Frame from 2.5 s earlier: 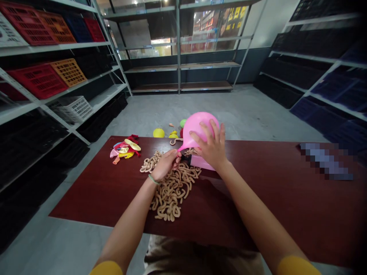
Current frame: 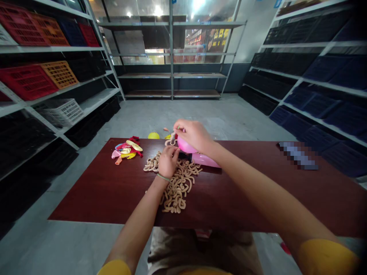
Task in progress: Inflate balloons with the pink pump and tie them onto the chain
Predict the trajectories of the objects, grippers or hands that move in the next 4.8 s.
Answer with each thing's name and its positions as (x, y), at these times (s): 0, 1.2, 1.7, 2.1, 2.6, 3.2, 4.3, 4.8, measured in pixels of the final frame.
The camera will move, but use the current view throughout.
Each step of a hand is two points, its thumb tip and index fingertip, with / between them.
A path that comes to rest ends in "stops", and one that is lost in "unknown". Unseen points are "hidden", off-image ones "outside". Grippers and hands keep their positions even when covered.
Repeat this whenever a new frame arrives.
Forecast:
pink balloon: (186, 143) (174, 126) (171, 129) (175, 140) (175, 140) (176, 139) (172, 138) (171, 138)
left hand: (179, 150)/(181, 150) (171, 146)/(173, 148) (165, 145)/(165, 146) (170, 150)/(173, 143) (178, 148)/(177, 152) (176, 150)/(175, 156) (174, 144)/(172, 148) (175, 147)/(172, 148)

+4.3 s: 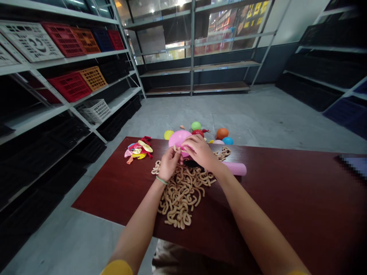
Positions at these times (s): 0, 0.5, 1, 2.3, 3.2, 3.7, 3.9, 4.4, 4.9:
peach balloon: (130, 160) (130, 160) (130, 160) (130, 160) hidden hidden hidden (181, 149) (183, 145)
pink hand pump: (224, 167) (224, 167) (224, 167) (224, 167) (224, 167) (224, 167) (224, 167) (214, 168) (214, 169)
left hand: (182, 150)/(181, 153) (183, 153)/(180, 154) (177, 151)/(173, 151) (169, 144)/(169, 143) (137, 155)/(138, 151) (133, 160)/(133, 161) (137, 158)/(138, 161) (171, 149)/(172, 145) (174, 145)/(175, 142)
right hand: (185, 147)/(182, 148) (184, 152)/(182, 152) (179, 151)/(178, 150) (209, 130)/(204, 127) (176, 159)/(174, 161) (166, 172)/(166, 175) (172, 169)/(171, 171) (221, 169)/(217, 160) (225, 175)/(222, 163)

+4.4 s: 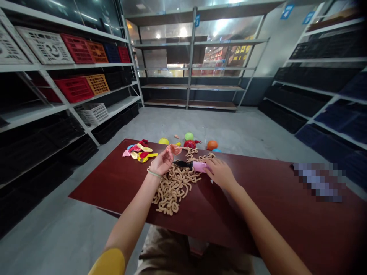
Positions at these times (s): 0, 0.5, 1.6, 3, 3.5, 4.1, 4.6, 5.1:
peach balloon: (175, 150) (177, 146) (160, 148) (170, 148) (170, 137) (185, 126) (163, 126) (142, 117)
pink hand pump: (200, 167) (200, 168) (195, 166) (197, 166) (205, 167) (208, 168) (202, 166) (194, 167)
left hand: (167, 149)/(168, 146) (169, 146)/(170, 144) (168, 147)/(166, 148) (174, 144)/(181, 144) (175, 133)/(178, 140) (192, 139)/(191, 147) (175, 135)/(176, 142) (156, 125)/(158, 133)
right hand: (205, 168)/(203, 161) (209, 174)/(207, 164) (204, 177)/(201, 163) (200, 177)/(200, 163) (204, 176)/(205, 164) (205, 175)/(208, 165) (202, 174)/(205, 167) (201, 177)/(201, 169)

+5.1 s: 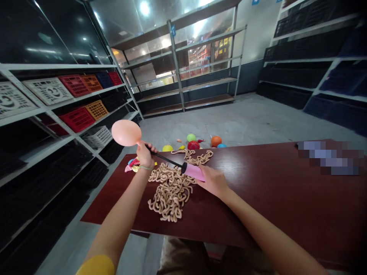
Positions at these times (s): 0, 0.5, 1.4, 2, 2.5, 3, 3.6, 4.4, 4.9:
peach balloon: (126, 133) (151, 138) (122, 136) (143, 138) (164, 132) (127, 131) (113, 143) (121, 140) (158, 130)
pink hand pump: (187, 169) (194, 170) (189, 168) (192, 169) (200, 167) (192, 166) (186, 170) (190, 165) (197, 166)
left hand: (144, 137)/(147, 144) (167, 144)/(171, 151) (147, 137)/(149, 143) (158, 146)/(159, 152) (177, 146)/(179, 152) (154, 139)/(155, 145) (145, 144)/(146, 148) (151, 139)/(154, 143) (171, 144)/(175, 149)

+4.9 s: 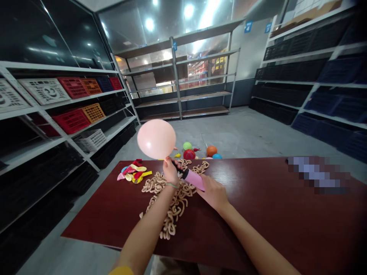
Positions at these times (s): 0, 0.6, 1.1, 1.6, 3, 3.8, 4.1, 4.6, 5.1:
peach balloon: (157, 139) (161, 135) (131, 113) (162, 131) (151, 146) (149, 155) (148, 142) (140, 156) (121, 159)
left hand: (168, 154)/(172, 159) (174, 153)/(179, 160) (160, 131)/(163, 137) (169, 148)/(172, 154) (174, 159)/(177, 164) (175, 158)/(177, 162) (168, 155)/(168, 160) (167, 157)/(170, 163) (152, 148)/(154, 154)

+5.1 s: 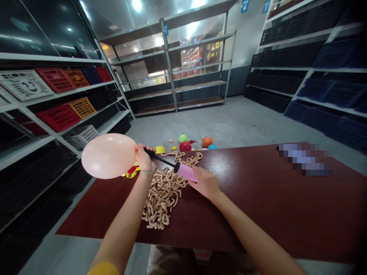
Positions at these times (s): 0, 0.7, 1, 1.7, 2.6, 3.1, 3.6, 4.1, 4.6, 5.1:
peach balloon: (110, 156) (119, 144) (131, 133) (128, 124) (145, 136) (110, 145) (130, 129) (152, 124) (112, 133) (135, 130)
pink hand pump: (181, 169) (184, 170) (190, 167) (187, 168) (188, 171) (184, 168) (185, 170) (191, 168) (184, 166) (185, 168)
left hand: (143, 142)/(145, 148) (150, 142)/(152, 149) (163, 141)/(164, 148) (156, 138)/(159, 146) (166, 148)/(168, 155) (143, 139)/(147, 147) (154, 142)/(156, 148) (169, 141)/(171, 149) (146, 136)/(149, 143) (155, 141)/(158, 149)

